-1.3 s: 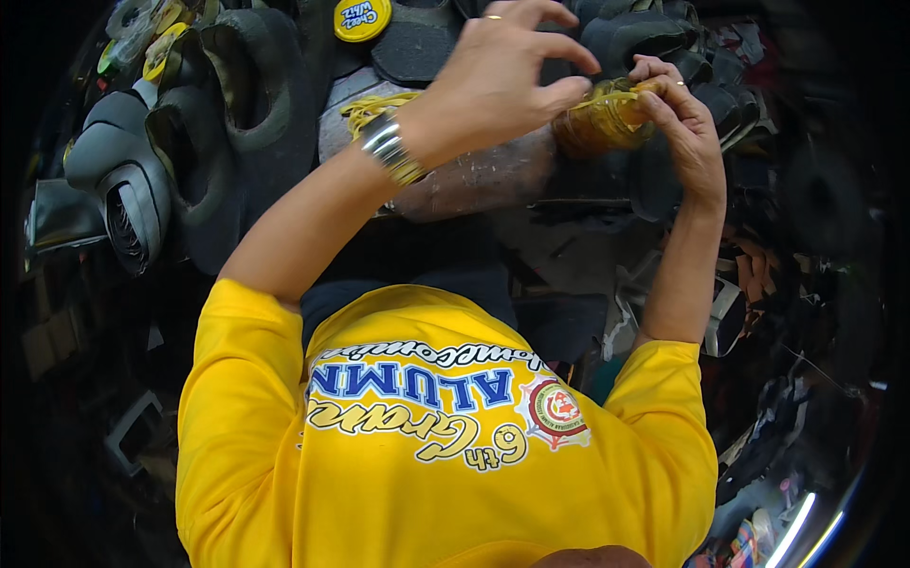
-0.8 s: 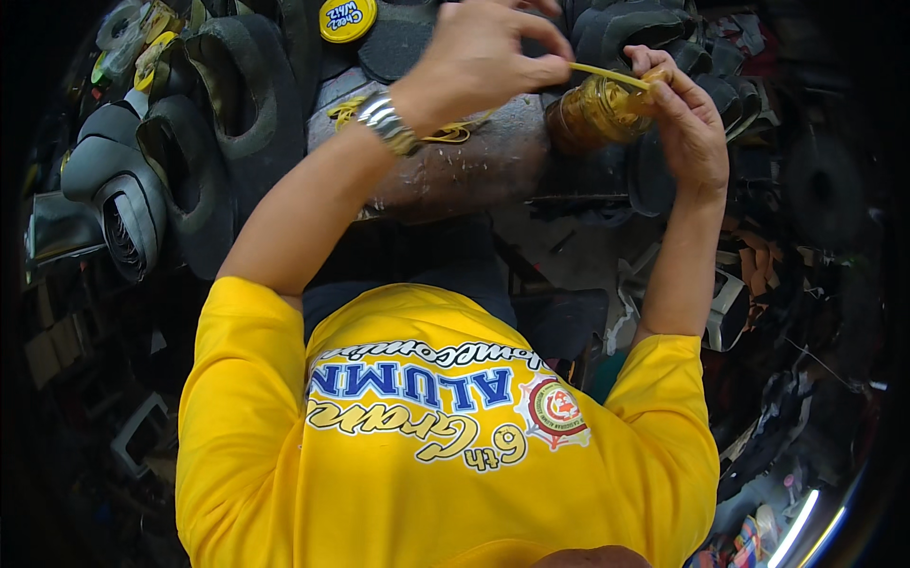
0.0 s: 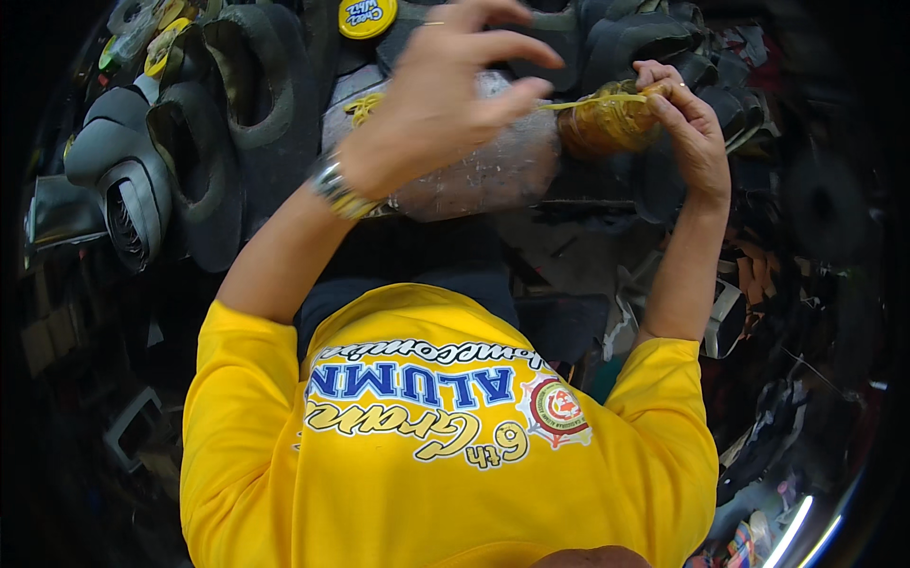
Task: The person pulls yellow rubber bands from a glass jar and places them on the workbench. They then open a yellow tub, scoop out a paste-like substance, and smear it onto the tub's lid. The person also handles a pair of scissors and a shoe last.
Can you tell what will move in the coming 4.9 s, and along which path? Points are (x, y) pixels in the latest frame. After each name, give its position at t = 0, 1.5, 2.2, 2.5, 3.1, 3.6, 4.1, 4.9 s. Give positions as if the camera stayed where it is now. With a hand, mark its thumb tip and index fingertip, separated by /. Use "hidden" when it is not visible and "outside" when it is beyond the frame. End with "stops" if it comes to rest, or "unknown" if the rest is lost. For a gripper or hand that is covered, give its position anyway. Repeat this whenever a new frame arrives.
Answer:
long yellow rubber strip: (365, 106) (380, 108) (376, 105) (371, 106) (417, 116) (375, 110) (374, 107) (428, 119)
left hand: (529, 88)/(538, 61) (597, 92)/(599, 73) (614, 92)/(612, 84) (596, 90)/(594, 81) (302, 143)/(305, 117) (594, 86)/(597, 67) (620, 88)/(622, 78) (406, 84)/(427, 52)
right hand: (652, 102)/(642, 98) (648, 106)/(638, 106) (649, 101)/(637, 98) (648, 101)/(634, 96) (666, 100)/(647, 81) (654, 107)/(642, 105) (654, 104)/(642, 100) (672, 92)/(660, 88)

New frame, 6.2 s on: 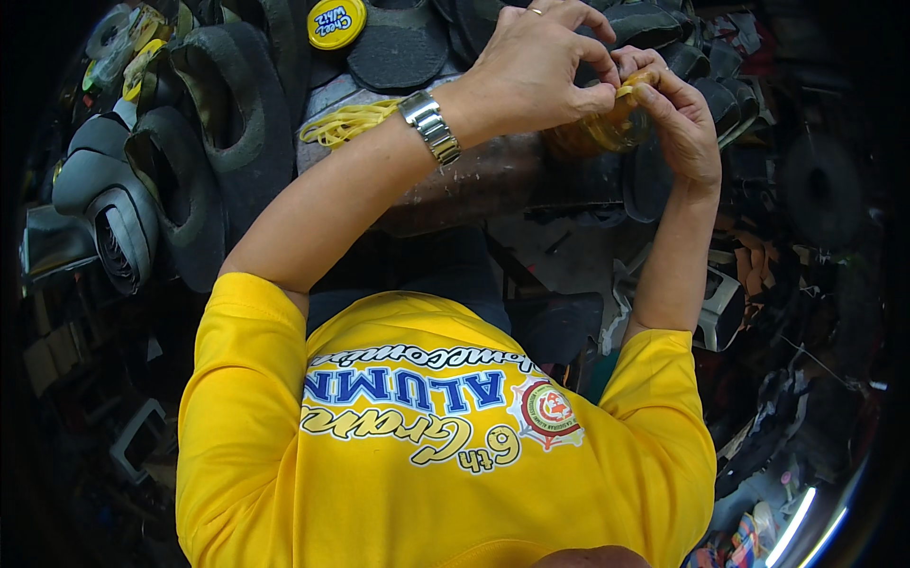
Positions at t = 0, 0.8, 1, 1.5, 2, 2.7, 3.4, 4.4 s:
long yellow rubber strip: (348, 121) (383, 129) (387, 129) (348, 118) (400, 126) (332, 120) (433, 141) (347, 120)
left hand: (605, 91)/(601, 79) (252, 153)/(259, 126) (298, 103)/(307, 71) (606, 89)/(601, 80) (400, 50)/(405, 40) (513, 83)/(517, 63) (536, 72)/(533, 64) (608, 87)/(600, 68)

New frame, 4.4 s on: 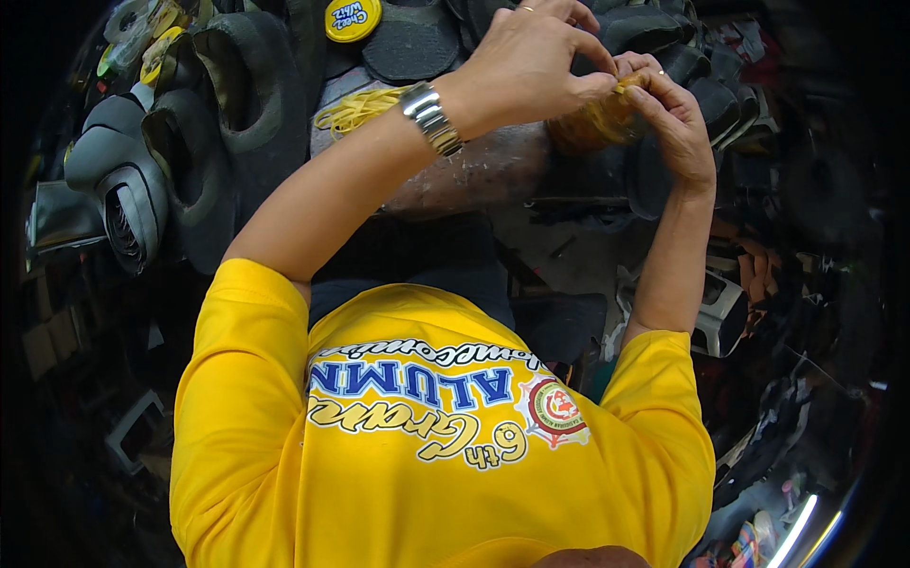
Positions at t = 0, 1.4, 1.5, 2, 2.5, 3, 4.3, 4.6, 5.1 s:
long yellow rubber strip: (361, 108) (364, 114) (364, 113) (440, 124) (394, 119) (365, 110) (462, 126) (371, 110) (423, 121)
left hand: (610, 81)/(603, 64) (575, 81)/(575, 62) (591, 82)/(588, 65) (537, 48)/(535, 39) (268, 148)/(257, 113) (601, 84)/(601, 72) (482, 71)/(485, 54) (606, 90)/(598, 80) (438, 63)/(434, 56)
right hand: (629, 95)/(620, 92) (629, 96)/(619, 93) (630, 95)/(620, 92) (647, 92)/(627, 78) (662, 99)/(642, 84) (640, 98)/(627, 92) (637, 93)/(629, 93) (637, 98)/(625, 93) (658, 93)/(635, 73)

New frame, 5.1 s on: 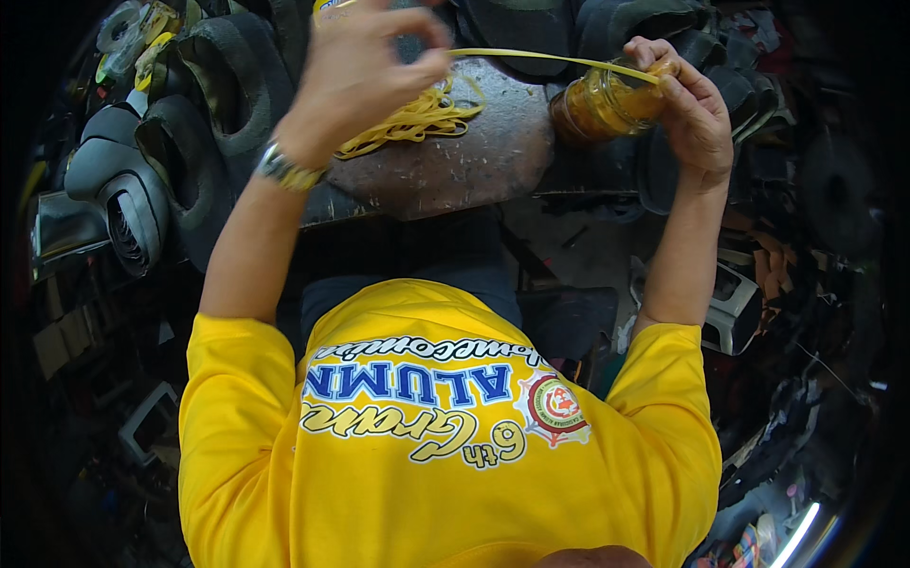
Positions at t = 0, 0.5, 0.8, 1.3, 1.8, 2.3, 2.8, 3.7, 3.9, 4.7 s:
long yellow rubber strip: (415, 115) (391, 112) (357, 106) (344, 107) (394, 114) (355, 107) (361, 106) (378, 116) (389, 114) (369, 108)
left hand: (428, 53)/(425, 46) (329, 62)/(329, 33) (605, 74)/(600, 58) (561, 60)/(560, 50) (276, 160)/(270, 138) (597, 70)/(598, 53) (608, 76)/(605, 63) (294, 198)/(291, 190) (290, 161)/(282, 144) (612, 71)/(609, 62)
right hand: (669, 81)/(644, 59) (648, 77)/(634, 72) (644, 82)/(633, 76) (652, 86)/(634, 75) (669, 86)/(648, 70) (643, 81)/(631, 77) (638, 85)/(626, 83) (670, 78)/(644, 48) (663, 75)/(641, 57) (651, 86)/(637, 78)

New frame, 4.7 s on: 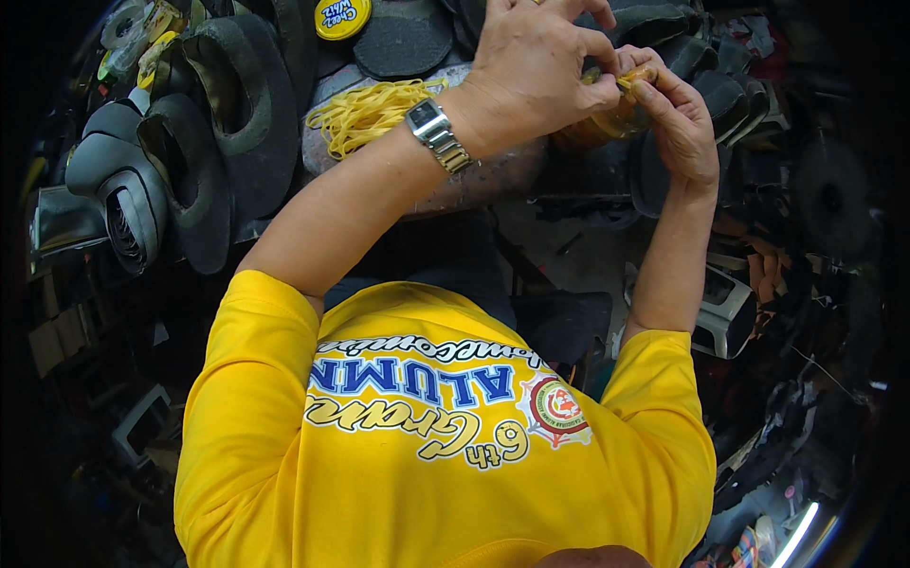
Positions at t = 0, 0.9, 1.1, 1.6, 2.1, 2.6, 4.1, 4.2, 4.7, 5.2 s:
long yellow rubber strip: (367, 111) (396, 116) (356, 111) (363, 110) (383, 120) (416, 105) (366, 113) (366, 112) (415, 116) (384, 122)
left hand: (603, 75)/(600, 66) (340, 118)/(341, 97) (547, 84)/(550, 66) (605, 83)/(604, 72) (298, 158)/(296, 148) (440, 103)/(446, 80) (603, 89)/(603, 70) (603, 86)/(603, 71) (389, 84)/(390, 71) (270, 168)/(260, 149)
right hand: (641, 90)/(628, 82) (651, 88)/(636, 81) (644, 89)/(631, 83) (639, 96)/(624, 89) (662, 95)/(636, 73) (644, 87)/(634, 87) (642, 88)/(630, 82) (642, 88)/(630, 83) (662, 90)/(642, 73) (647, 88)/(631, 80)

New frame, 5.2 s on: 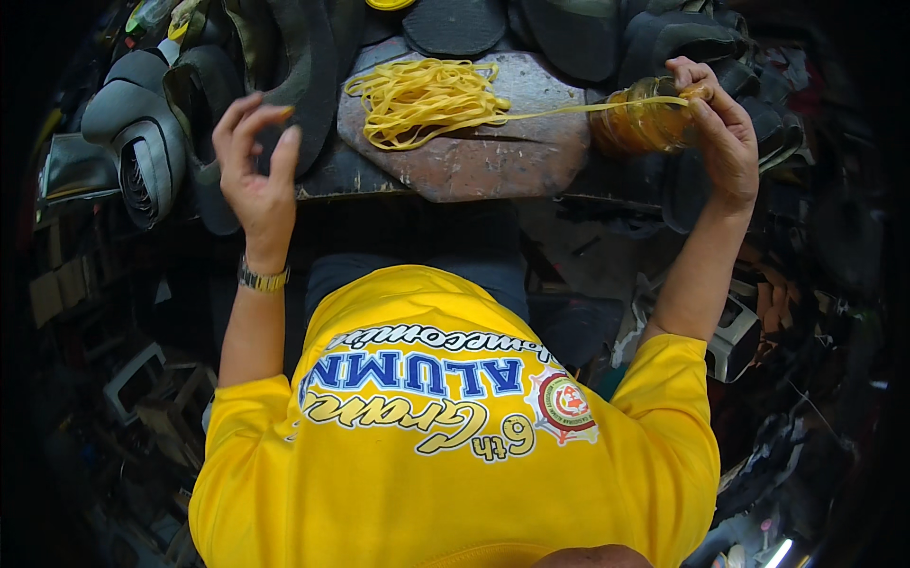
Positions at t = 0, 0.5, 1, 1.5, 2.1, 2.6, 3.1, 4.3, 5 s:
long yellow rubber strip: (427, 98) (414, 85) (488, 104) (424, 102) (414, 88) (407, 85) (450, 100) (406, 86) (450, 106)
left hand: (303, 130)/(295, 109) (655, 101)/(651, 85) (510, 68)/(514, 56) (308, 135)/(300, 109) (661, 96)/(659, 80) (651, 94)/(653, 84) (423, 66)/(427, 54) (654, 96)/(647, 82) (451, 57)/(460, 42)
right hand: (696, 105)/(681, 95) (690, 104)/(679, 101) (705, 110)/(683, 86) (702, 107)/(682, 88) (689, 103)/(677, 99) (689, 103)/(675, 96) (713, 113)/(690, 80) (686, 100)/(673, 97) (717, 108)/(692, 78)

